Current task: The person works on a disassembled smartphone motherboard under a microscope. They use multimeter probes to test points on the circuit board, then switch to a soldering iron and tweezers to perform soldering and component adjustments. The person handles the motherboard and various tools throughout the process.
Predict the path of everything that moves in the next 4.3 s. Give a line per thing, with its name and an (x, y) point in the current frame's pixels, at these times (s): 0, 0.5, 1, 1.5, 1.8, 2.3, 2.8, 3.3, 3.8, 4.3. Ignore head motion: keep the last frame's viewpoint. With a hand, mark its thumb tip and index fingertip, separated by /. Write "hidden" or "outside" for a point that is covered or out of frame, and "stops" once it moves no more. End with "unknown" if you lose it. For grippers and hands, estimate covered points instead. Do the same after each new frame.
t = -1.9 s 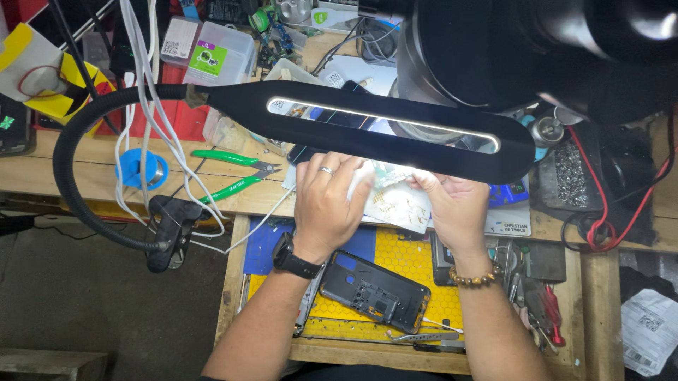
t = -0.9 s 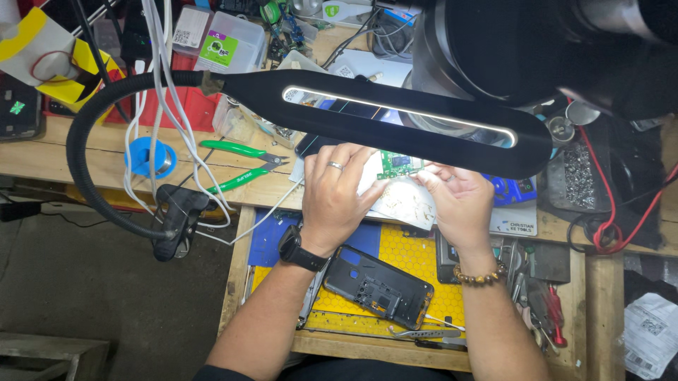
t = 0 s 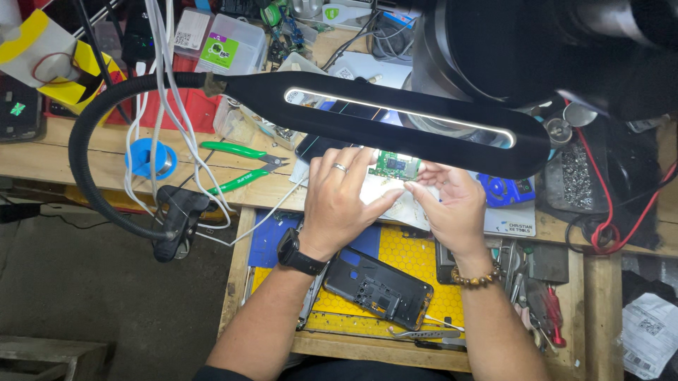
green phone motherboard: (395, 166) (386, 172) (386, 170) (387, 170) (383, 172) (382, 174) (383, 178) (380, 180) (380, 181) (382, 176)
left hand: (397, 192)/(373, 150) (388, 190)/(381, 149) (375, 181)/(376, 157) (376, 180)/(383, 151) (377, 181)/(383, 150) (377, 183)/(385, 151) (373, 170)/(382, 156) (370, 165)/(372, 170) (370, 161)/(373, 167) (352, 160)/(371, 148)
right hand: (408, 186)/(421, 161) (391, 197)/(406, 172) (381, 196)/(410, 162) (379, 195)/(411, 164) (380, 199)/(406, 166) (379, 198)/(401, 168) (376, 204)/(401, 170) (377, 203)/(398, 175) (378, 205)/(398, 175) (384, 203)/(396, 173)

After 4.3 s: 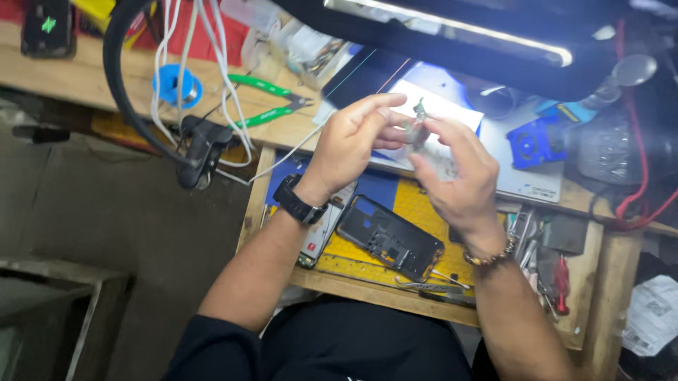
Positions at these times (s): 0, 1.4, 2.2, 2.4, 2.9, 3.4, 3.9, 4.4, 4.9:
green phone motherboard: (417, 125) (430, 146) (421, 145) stops
left hand: (385, 108)/(406, 97) outside (303, 264)/(293, 272) (215, 231)/(258, 240) (206, 225)/(250, 235) (211, 224)/(250, 237) (275, 220)/(276, 230) (289, 224)/(284, 231) (298, 225)/(291, 227)
right hand: (414, 157)/(431, 125) (433, 149)/(459, 140) (461, 148)/(468, 156) (465, 147)/(469, 153) (467, 149)/(467, 153) (465, 151)/(464, 155) (465, 146)/(462, 152) (465, 145)/(464, 144) (448, 154)/(450, 145)

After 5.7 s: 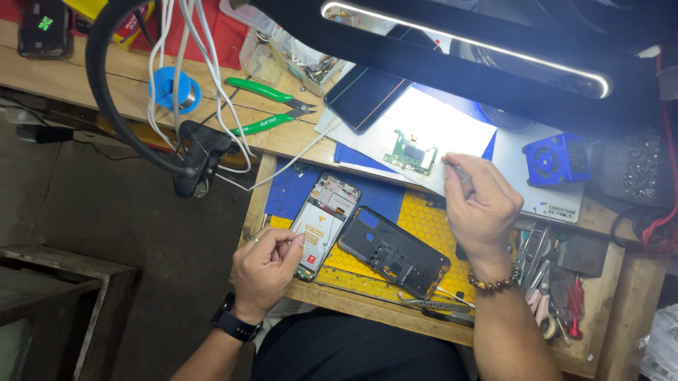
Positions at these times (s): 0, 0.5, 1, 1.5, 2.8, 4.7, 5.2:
left hand: (301, 237)/(295, 241) (299, 239)/(292, 257) (294, 237)/(288, 252) (297, 228)/(289, 244) (355, 261)/(348, 258) outside outside
right hand: (447, 165)/(450, 154) (459, 169)/(458, 161) (472, 204)/(474, 195) outside outside outside outside

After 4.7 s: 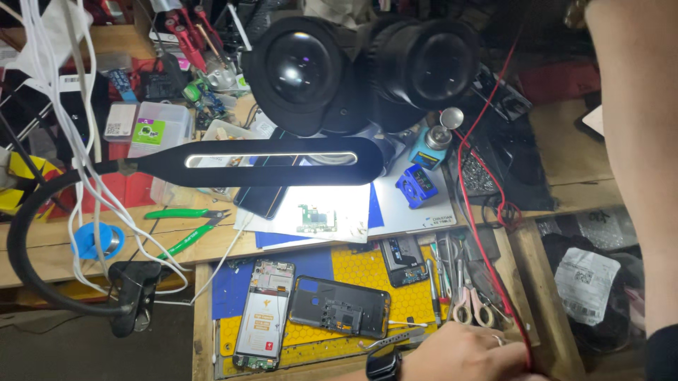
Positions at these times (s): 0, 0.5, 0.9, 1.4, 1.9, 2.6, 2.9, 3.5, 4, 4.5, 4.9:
red-lead multimeter probe: hidden hidden hidden (393, 303) (361, 312) (363, 224) (365, 233) (364, 237) stops
black-lead multimeter probe: hidden hidden hidden (404, 317) (369, 335) (294, 277) (278, 279) stops
left hand: outside/(520, 366) (513, 357)/(501, 342) (512, 332)/(506, 323) (512, 351)/(526, 321) (334, 305)/(333, 283) (301, 254)/(295, 242) (300, 253)/(289, 247) stops
right hand: (523, 18)/(533, 7) (523, 81)/(526, 66) (557, 301)/(532, 279) (399, 314)/(395, 304) (348, 317)/(353, 297) (345, 225)/(344, 215) (345, 227)/(341, 220) (339, 231)/(339, 227) stops

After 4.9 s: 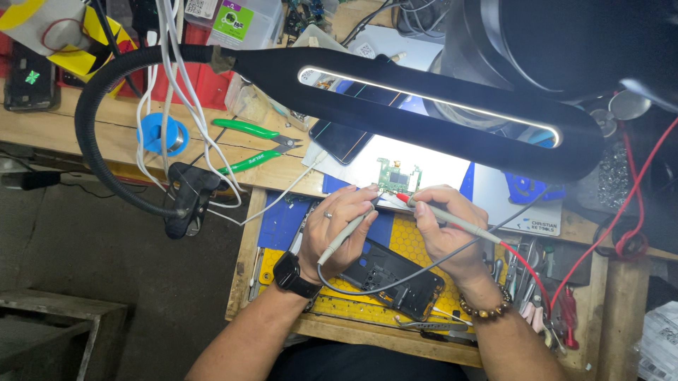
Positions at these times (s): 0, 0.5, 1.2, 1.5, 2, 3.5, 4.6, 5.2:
black-lead multimeter probe: (345, 232) (347, 233) (356, 241) (357, 242) (357, 235) hidden (354, 236) (354, 235)

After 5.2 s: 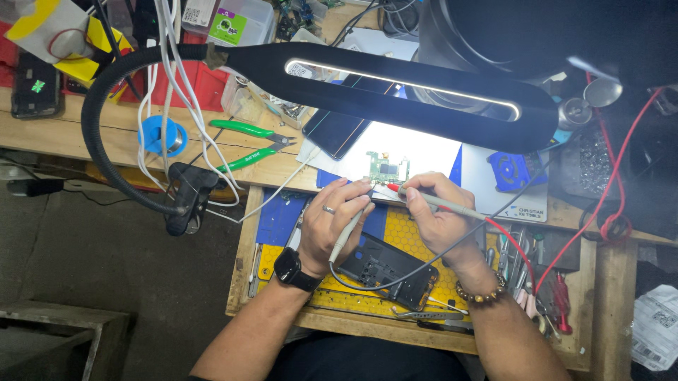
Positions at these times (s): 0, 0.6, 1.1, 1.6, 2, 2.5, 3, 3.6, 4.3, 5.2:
red-lead multimeter probe: (438, 202) (437, 202) (433, 214) (430, 219) (429, 219) (429, 218) (428, 218) (433, 222) (432, 220) (437, 217)
black-lead multimeter probe: (346, 229) (348, 227) (341, 216) (343, 210) (341, 205) (344, 199) (344, 199) (350, 202) (349, 201) (343, 217)
right hand: (410, 191)/(407, 187) (409, 190)/(408, 185) (405, 198)/(407, 191) (401, 204)/(403, 196) (401, 204)/(402, 197) unknown

